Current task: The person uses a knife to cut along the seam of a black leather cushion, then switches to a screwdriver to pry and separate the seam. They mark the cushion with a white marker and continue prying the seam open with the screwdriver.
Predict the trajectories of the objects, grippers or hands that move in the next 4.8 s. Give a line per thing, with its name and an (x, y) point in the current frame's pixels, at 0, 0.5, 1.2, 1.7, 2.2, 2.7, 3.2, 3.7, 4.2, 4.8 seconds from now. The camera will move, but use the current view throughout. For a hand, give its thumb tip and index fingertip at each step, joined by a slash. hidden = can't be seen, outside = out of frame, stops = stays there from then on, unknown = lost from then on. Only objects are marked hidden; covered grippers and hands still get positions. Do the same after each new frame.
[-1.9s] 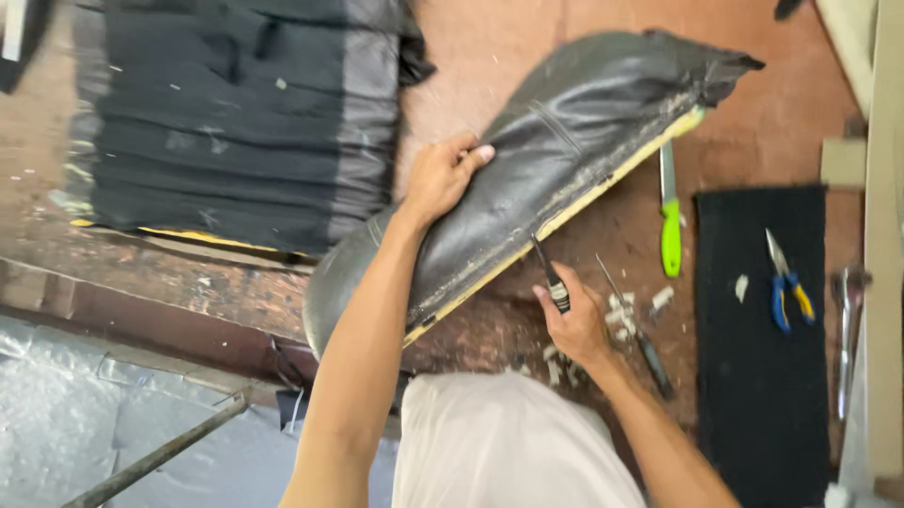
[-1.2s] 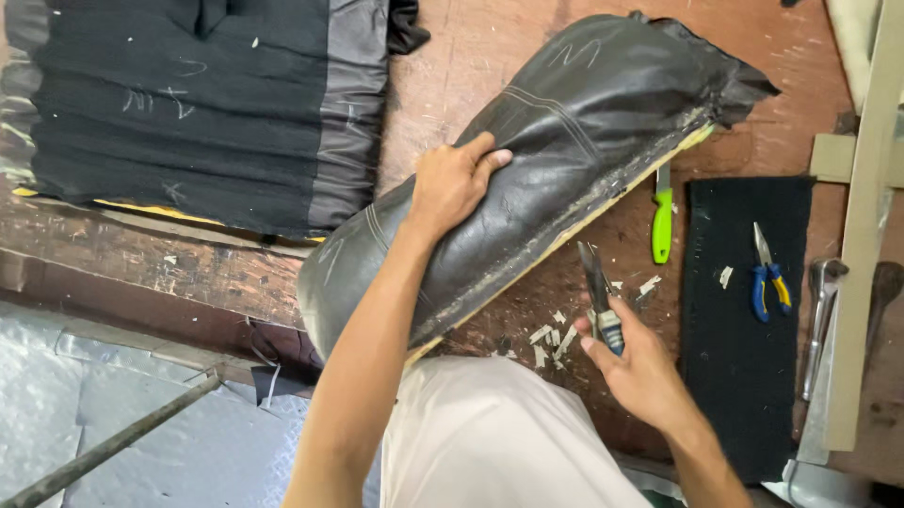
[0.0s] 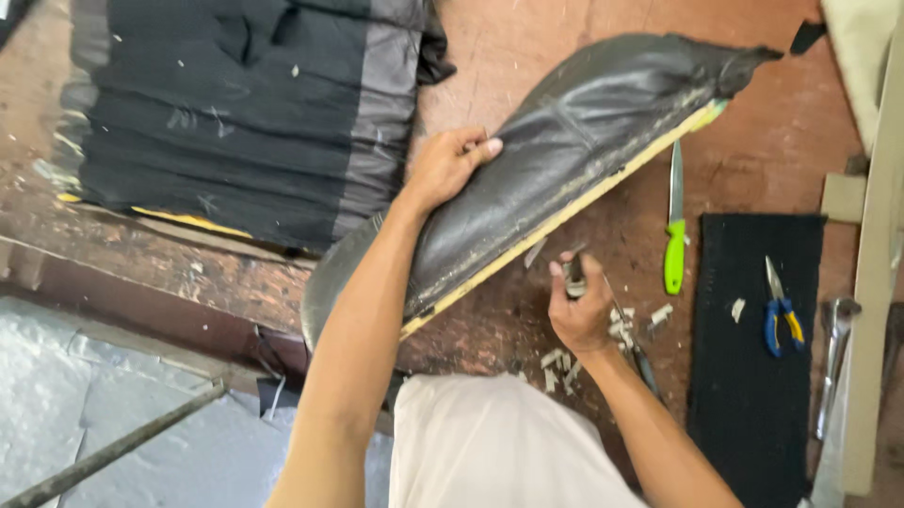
black leather cushion: (520, 181) (539, 206) (540, 210) (519, 188) (507, 188) (514, 223) (518, 227) stops
taped blue-handled pliers: (573, 279) (623, 316) (626, 318) (578, 265) (609, 335) (594, 280) (625, 330) (615, 321) (614, 319) (601, 311)
left hand: (499, 147)/(487, 154) (528, 181)/(506, 185) (536, 196)/(512, 200) (506, 155)/(493, 158) (500, 137)/(485, 141) (560, 174)/(533, 151) (583, 204)/(568, 200) (581, 203)/(563, 202) stops
right hand: (557, 266)/(572, 252) (604, 333)/(607, 311) (605, 331)/(610, 325) (560, 259)/(571, 249) (594, 332)/(596, 308) (576, 285)/(581, 246) (597, 350)/(611, 311) (603, 352)/(612, 297) (607, 350)/(607, 295) (582, 320)/(593, 309)

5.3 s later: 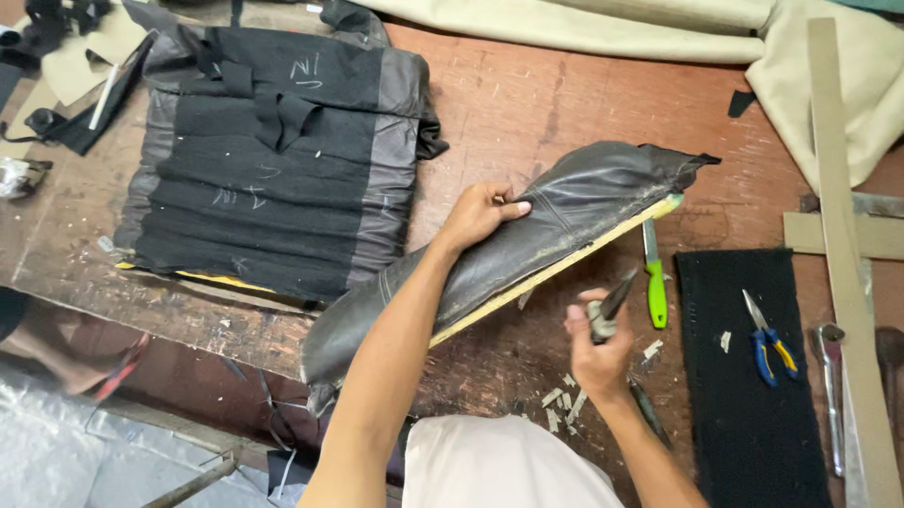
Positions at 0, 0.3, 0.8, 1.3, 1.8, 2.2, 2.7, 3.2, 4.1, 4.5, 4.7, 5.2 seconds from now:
black leather cushion: (497, 254) (516, 281) (524, 300) (513, 283) (496, 246) (512, 275) (521, 289) (520, 290) (528, 290) (528, 290) (524, 292) (520, 293)
taped blue-handled pliers: (603, 316) (637, 372) (643, 385) (611, 342) (591, 294) (647, 347) (636, 379) (647, 374) (637, 385) (634, 373) (647, 378) (635, 385)
left hand: (529, 210)/(512, 215) (550, 242)/(533, 239) (574, 273)/(550, 274) (552, 236)/(534, 236) (528, 207)/(515, 211) (556, 243)/(535, 244) (574, 271)/(551, 272) (574, 275)/(552, 274) (575, 285)/(555, 283) (576, 290)/(558, 288) (573, 290)/(557, 287) (575, 304)/(561, 296)
right hand: (572, 313)/(581, 299) (616, 390)/(619, 350) (644, 414)/(631, 390) (592, 343)/(602, 338) (577, 281)/(589, 272) (622, 351)/(633, 329) (613, 392)/(613, 367) (632, 394)/(626, 370) (624, 400)/(616, 377) (628, 394)/(617, 366) (638, 401)/(631, 371) (638, 408)/(630, 378)

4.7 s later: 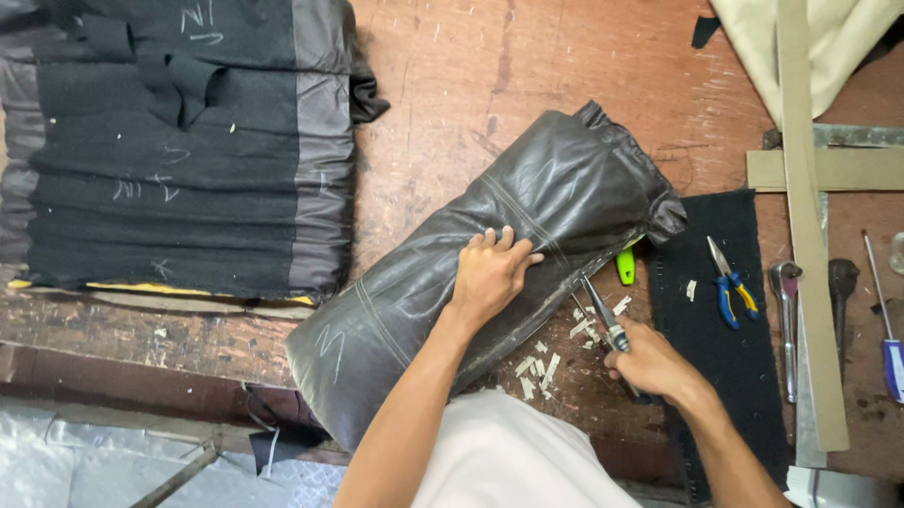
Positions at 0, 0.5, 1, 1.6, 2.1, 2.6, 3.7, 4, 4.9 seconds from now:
black leather cushion: (483, 271) (480, 270) (472, 261) (495, 271) (499, 277) (503, 281) (503, 281) (477, 256) (603, 188)
taped blue-handled pliers: (614, 333) (603, 339) (606, 360) (584, 361) (582, 363) (588, 367) (598, 371) (635, 349) (636, 328)
left hand: (536, 255)/(520, 254) (540, 268)/(524, 261) (529, 289)/(514, 266) (417, 299)/(400, 286) (414, 297)/(395, 283) (577, 286)/(568, 222) (432, 283)/(408, 265) (281, 355)/(290, 360) (427, 177)/(382, 177)
right hand: (607, 357)/(599, 326) (607, 361)/(598, 331) (597, 378)/(597, 356) (577, 374)/(585, 358) (574, 371)/(583, 355) (576, 373)/(592, 358) (584, 383)/(582, 371) (621, 359)/(619, 346) (608, 327)/(607, 317)

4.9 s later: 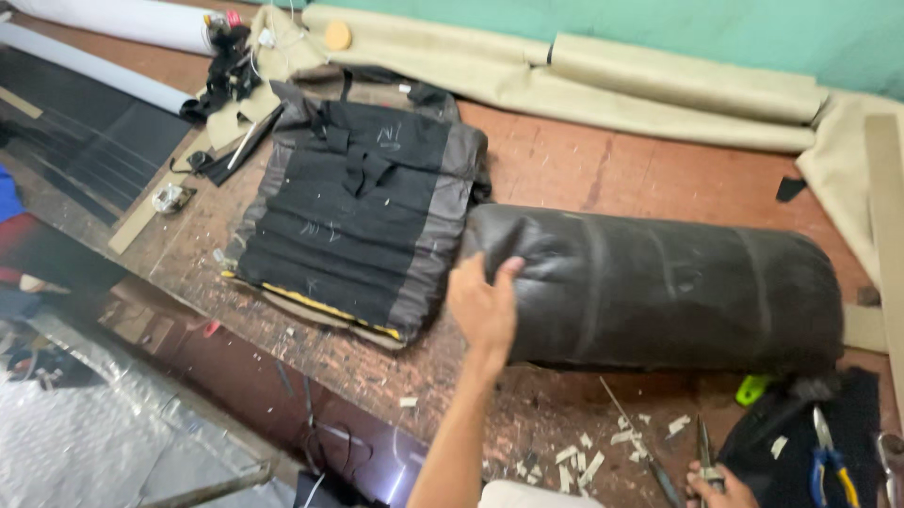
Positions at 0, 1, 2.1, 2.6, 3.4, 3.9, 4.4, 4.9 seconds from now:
black leather cushion: (653, 292) (671, 290) (690, 305) (649, 305) (649, 305) (649, 305) (649, 305) (627, 286)
taped blue-handled pliers: (710, 473) (703, 477) (699, 470) (567, 419) (540, 433) (507, 389) (505, 372) (505, 372)
white marker pencil: (242, 147) (242, 147) (242, 147) (242, 147) (242, 147) (235, 153) (517, 411) outside
left hand: (516, 259)/(483, 254) (502, 246)/(479, 258) (500, 250)/(477, 237) (358, 280)/(353, 283) (245, 168)/(229, 164) (248, 177)/(242, 174) (498, 431)/(507, 432) (860, 363)/(866, 330)
right hand: (676, 461)/(678, 451) (683, 473)/(682, 467) (667, 453)/(689, 436) (562, 431)/(567, 390) (546, 450)/(562, 412) (502, 407)/(519, 381) (528, 424)/(542, 409) (861, 455)/(898, 462)

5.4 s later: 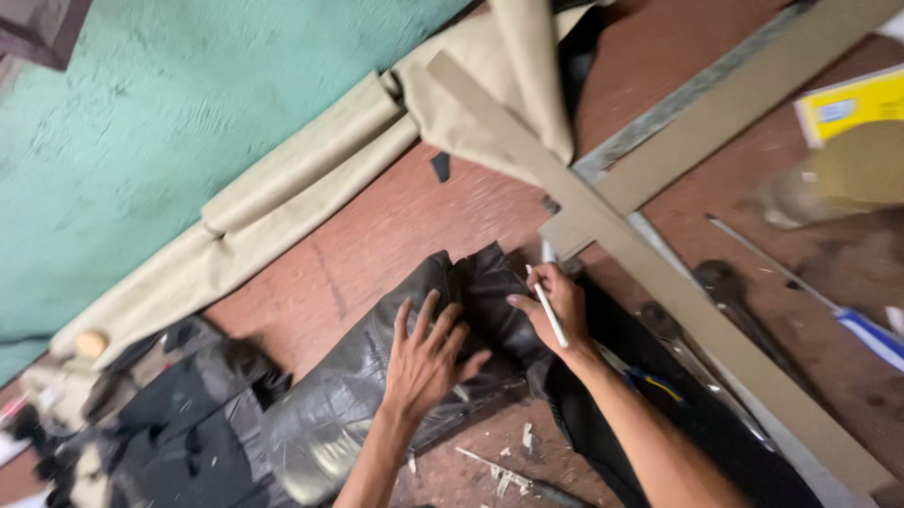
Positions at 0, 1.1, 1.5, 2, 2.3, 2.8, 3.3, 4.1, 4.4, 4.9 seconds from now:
white marker pencil: (547, 305) (538, 310) (534, 307) (541, 307) (548, 310) (578, 346) (533, 351) (549, 351) (543, 349) (552, 356)
left hand: (489, 351)/(466, 323) (490, 337)/(475, 327) (492, 333)/(475, 328) (493, 335)/(477, 328) (493, 336)/(478, 329) (496, 296)/(469, 288) (456, 347)/(432, 328) (475, 356)/(459, 337) stops
right hand: (511, 299)/(532, 285) (510, 310)/(510, 302) (512, 307)/(515, 302) (517, 307)/(522, 305) (529, 308)/(533, 303) (551, 329)/(550, 318) (504, 350)/(500, 340) (511, 363)/(512, 361) (508, 358)/(505, 355) (519, 361)/(517, 358)

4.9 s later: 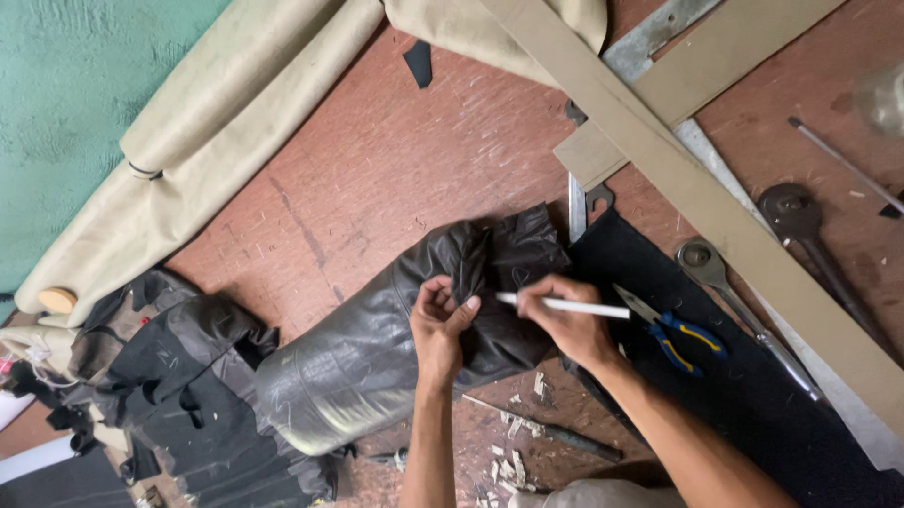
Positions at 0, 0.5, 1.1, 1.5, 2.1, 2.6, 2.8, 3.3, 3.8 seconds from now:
white marker pencil: (565, 305) (607, 310) (699, 354) (498, 452) (307, 441) (302, 436) (292, 456) (471, 443) (605, 396)
left hand: (475, 300)/(454, 280) (489, 284)/(464, 266) (564, 444)/(556, 432) (500, 455)/(496, 443) (309, 424)/(308, 427) (307, 420)/(298, 425) (305, 444)/(298, 441) (471, 439)/(472, 421) (533, 436)/(528, 415)
right hand: (523, 302)/(521, 298) (558, 301)/(557, 295) (650, 345)/(647, 329) (528, 455)/(526, 435) (633, 386)/(624, 366) (640, 394)/(638, 376) (632, 403)/(631, 381) (618, 426)/(619, 401) (614, 422)/(610, 399)

